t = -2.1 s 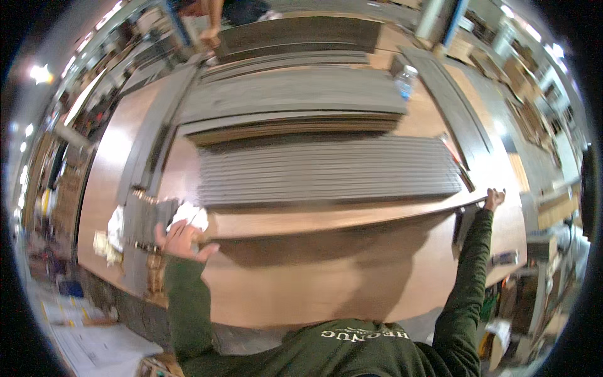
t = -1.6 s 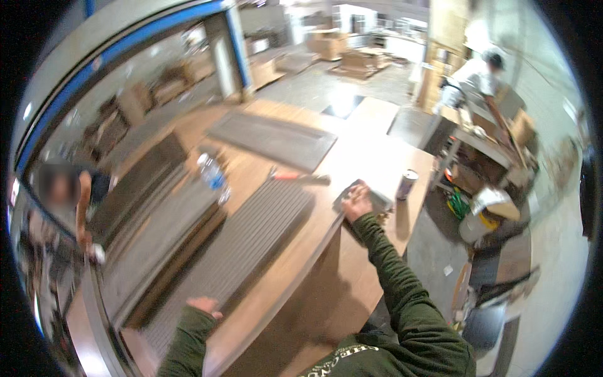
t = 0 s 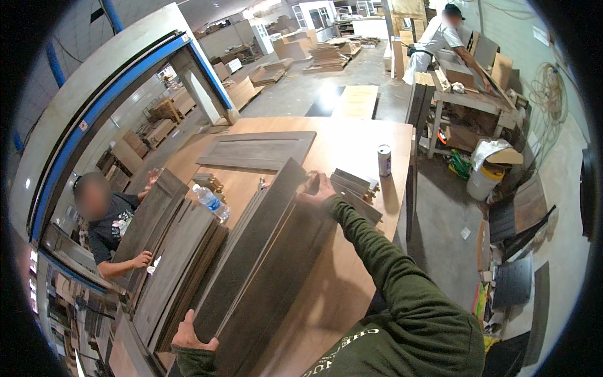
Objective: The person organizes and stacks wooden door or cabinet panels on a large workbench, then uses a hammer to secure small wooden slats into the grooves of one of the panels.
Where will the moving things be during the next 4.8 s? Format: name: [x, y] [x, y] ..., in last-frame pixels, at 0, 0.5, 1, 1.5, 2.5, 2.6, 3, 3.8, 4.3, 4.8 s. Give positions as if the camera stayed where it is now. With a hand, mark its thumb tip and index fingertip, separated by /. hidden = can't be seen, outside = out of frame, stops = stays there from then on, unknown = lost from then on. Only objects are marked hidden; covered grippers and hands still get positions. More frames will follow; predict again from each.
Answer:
dark wooden cabinet door panel: [283, 287] [280, 277] [280, 273] [285, 262] [254, 316] [244, 334] [226, 363] [216, 374] [217, 370] [231, 345]
long grooved wooden frame strip: [250, 243] [256, 239] [264, 240] [264, 240] [239, 307] [229, 326] [207, 357] [199, 365] [203, 364] [215, 332]
left hand: [215, 335]/[188, 311] [219, 327]/[193, 300] [223, 335]/[197, 305] [229, 333]/[205, 308] [232, 346]/[202, 322] [223, 360]/[189, 341] outside outside outside unknown
right hand: [297, 199]/[314, 172] [297, 196]/[315, 171] [302, 160]/[302, 158] [304, 154]/[303, 153] [273, 250]/[271, 228] [262, 281]/[259, 253] [220, 364]/[209, 339] [214, 361]/[206, 340] [221, 359]/[209, 337] [209, 365]/[208, 350]

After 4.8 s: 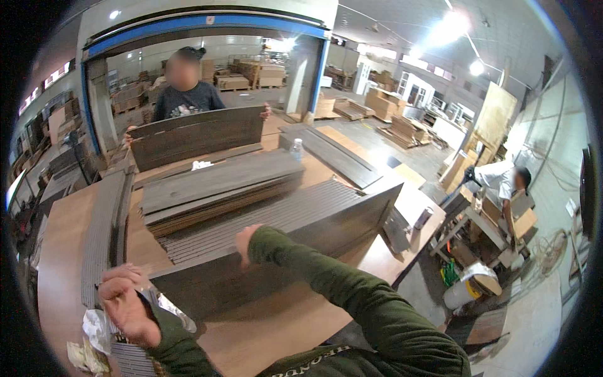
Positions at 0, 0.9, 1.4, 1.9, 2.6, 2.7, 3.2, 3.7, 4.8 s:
dark wooden cabinet door panel: [292, 259] [316, 245] [324, 247] [316, 261] [326, 274] [308, 268] [311, 241] [325, 256] [344, 305]
long grooved wooden frame strip: [287, 240] [314, 226] [322, 227] [309, 240] [321, 256] [303, 249] [305, 219] [323, 247] [333, 277]
left hand: [138, 327]/[124, 276] outside outside/[265, 366] [208, 285]/[204, 266] [171, 321]/[172, 300] [172, 302]/[170, 282] [224, 261]/[220, 249] [278, 282]/[270, 273] [304, 288]/[290, 271]
right hand: [246, 267]/[254, 254] [245, 266]/[253, 248] [246, 269]/[250, 253] [320, 223]/[327, 209] [381, 259]/[393, 247] [386, 258]/[401, 245] [391, 246]/[392, 235] [398, 233]/[401, 224] [394, 303]/[386, 306]

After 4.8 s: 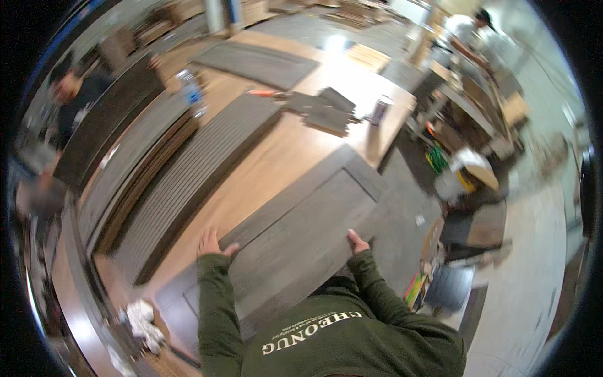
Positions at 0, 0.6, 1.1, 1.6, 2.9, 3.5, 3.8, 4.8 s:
dark wooden cabinet door panel: [287, 250] [284, 184] [272, 202] [268, 181] [258, 190] [262, 185] [260, 185] [258, 193]
long grooved wooden frame strip: [264, 219] [261, 147] [260, 186] [245, 169] [235, 172] [241, 163] [242, 162] [235, 170]
left hand: [235, 244]/[214, 230] [194, 247]/[155, 235] [188, 252]/[159, 250] [236, 203]/[209, 187] [225, 205]/[207, 176] [221, 205]/[202, 173] [231, 200]/[214, 166] [254, 178]/[238, 159]
right hand: [353, 231]/[346, 233] [314, 203]/[309, 199] [353, 174]/[359, 162] [319, 150]/[324, 138] [314, 174]/[314, 168] [317, 181]/[326, 154] [314, 182]/[323, 158] [309, 198]/[329, 167]

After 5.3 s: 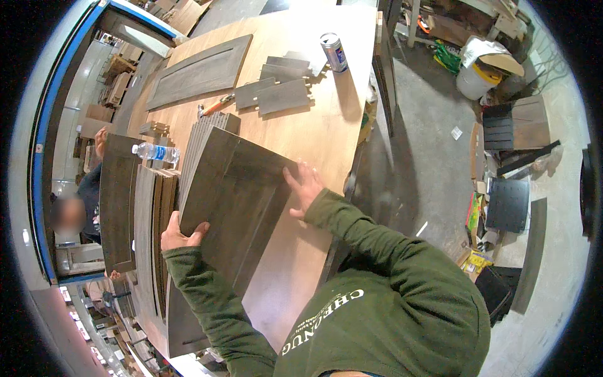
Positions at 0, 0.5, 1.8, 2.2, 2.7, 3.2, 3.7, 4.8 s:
dark wooden cabinet door panel: [226, 240] [225, 235] [222, 241] [228, 261] [208, 307] [209, 312] [215, 334] [285, 284]
long grooved wooden frame strip: [190, 231] [189, 227] [199, 238] [211, 251] [194, 301] [189, 307] [209, 331] [254, 271]
left hand: [204, 224]/[189, 215] [211, 227]/[188, 222] [210, 262]/[182, 256] [212, 266]/[188, 261] [213, 245]/[193, 241] [238, 336]/[226, 339] [238, 343]/[228, 341] [277, 325]/[262, 316]
right hand: [290, 210]/[286, 168] [255, 160]/[271, 147] [263, 149]/[269, 133] [283, 165]/[281, 146] [218, 180]/[209, 149] [204, 284]/[188, 255] [220, 320]/[205, 310] [339, 295]/[320, 282]

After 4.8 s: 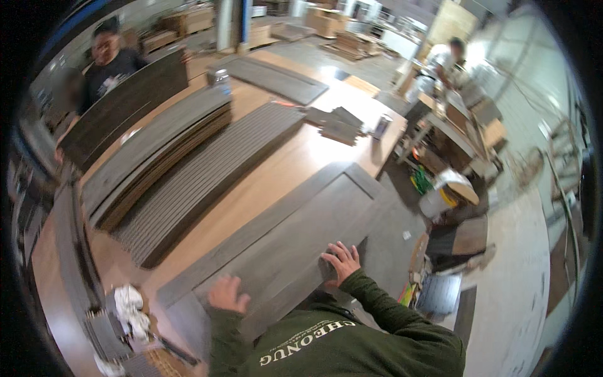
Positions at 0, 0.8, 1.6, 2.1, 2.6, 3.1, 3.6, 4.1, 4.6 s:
dark wooden cabinet door panel: [287, 250] [269, 211] [273, 193] [264, 205] [261, 201] [248, 216] [247, 223] [251, 226] [283, 209]
long grooved wooden frame strip: [264, 224] [266, 203] [264, 181] [257, 197] [254, 193] [240, 205] [239, 212] [242, 214] [278, 197]
left hand: [244, 300]/[234, 281] [238, 227]/[236, 204] [252, 200]/[229, 181] [289, 179]/[289, 157] [301, 167]/[297, 143] [306, 165]/[303, 146] [321, 162]/[315, 146] [328, 163]/[325, 146] [272, 199]/[269, 173]
right hand: [328, 280]/[324, 256] [305, 189]/[306, 173] [355, 154]/[354, 145] [356, 160]/[356, 152] [353, 161]/[348, 154] [341, 169]/[345, 158] [341, 170]/[343, 159] [344, 169]/[352, 156] [378, 178]/[381, 166]

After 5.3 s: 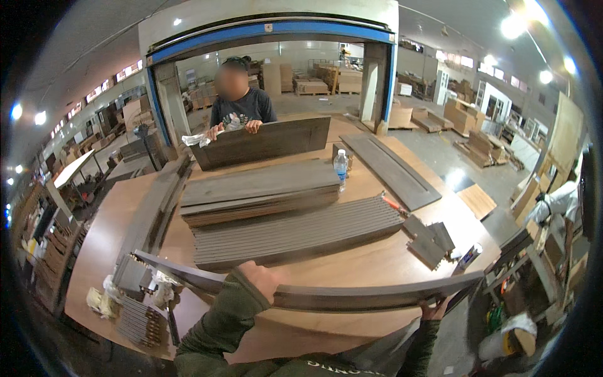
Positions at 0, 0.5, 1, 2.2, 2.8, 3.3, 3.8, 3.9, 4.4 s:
dark wooden cabinet door panel: [306, 300] [306, 305] [290, 294] [276, 286] [283, 292] [320, 303] [310, 308] [308, 306] [329, 319]
long grooved wooden frame strip: [306, 292] [309, 290] [292, 285] [275, 274] [284, 280] [326, 283] [327, 275] [328, 272] [336, 290]
left hand: [264, 292]/[267, 286] [296, 296]/[301, 275] [322, 300]/[317, 283] [353, 290]/[353, 273] [357, 299]/[356, 277] [302, 294]/[307, 273] [358, 306]/[352, 284] [365, 305]/[358, 285] [319, 287]/[313, 264]
right hand: [413, 297]/[431, 285] [392, 305]/[412, 290] [395, 312]/[414, 295] [408, 303]/[429, 283] [411, 307]/[419, 296] [420, 332]/[423, 323] [434, 364]/[435, 360] [425, 368]/[426, 364] [423, 352]/[421, 350]

